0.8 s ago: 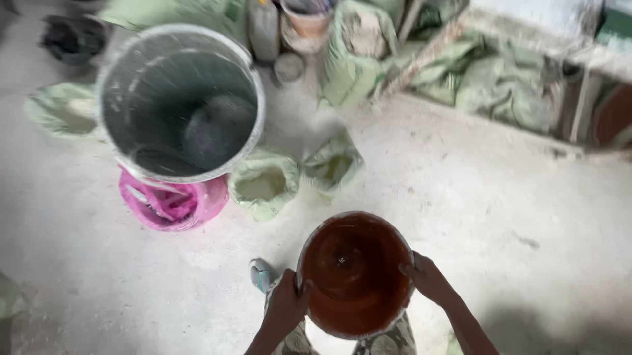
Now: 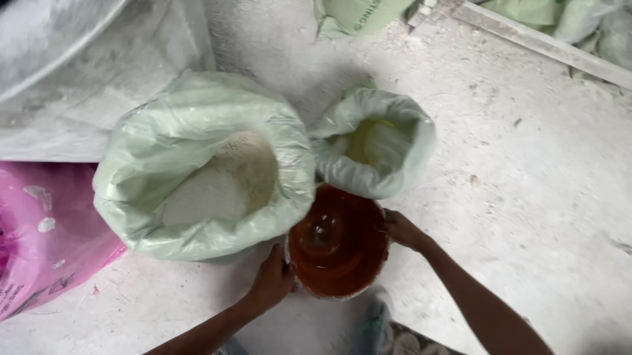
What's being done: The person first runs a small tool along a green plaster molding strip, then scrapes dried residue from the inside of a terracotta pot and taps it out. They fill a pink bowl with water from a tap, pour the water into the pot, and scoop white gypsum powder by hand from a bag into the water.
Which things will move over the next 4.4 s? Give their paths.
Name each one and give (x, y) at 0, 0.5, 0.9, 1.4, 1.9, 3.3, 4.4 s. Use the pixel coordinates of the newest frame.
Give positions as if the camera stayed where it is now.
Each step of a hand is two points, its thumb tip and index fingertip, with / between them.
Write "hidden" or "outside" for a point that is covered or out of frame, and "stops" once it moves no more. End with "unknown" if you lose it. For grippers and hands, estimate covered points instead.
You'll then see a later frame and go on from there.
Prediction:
terracotta pot: (337, 240) (308, 255) stops
left hand: (298, 260)/(292, 252) (200, 255)/(175, 215) (208, 205)/(185, 179) (179, 175)/(156, 148) (181, 202)/(141, 159) (182, 224)/(146, 185) (196, 234)/(178, 189)
right hand: (373, 223)/(367, 214) (302, 210)/(290, 195) (230, 142)/(239, 137) (223, 204)/(226, 200) (209, 191)/(199, 174) (330, 190)/(317, 171) (243, 200)/(237, 190)

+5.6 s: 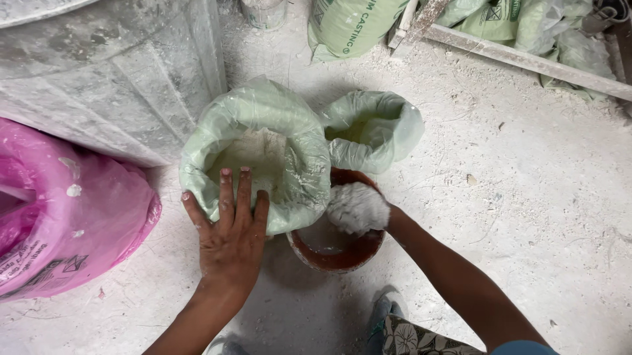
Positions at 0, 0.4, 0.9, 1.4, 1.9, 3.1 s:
left hand: (250, 230)/(260, 193) (246, 229)/(254, 196) (260, 224)/(266, 198) (266, 225)/(272, 205) (256, 229)/(261, 208) (248, 201)/(235, 207)
right hand: (335, 213)/(321, 195) (348, 206)/(335, 191) (251, 156)/(254, 146) (249, 202)/(246, 190) (236, 185)/(237, 173) (338, 199)/(333, 173)

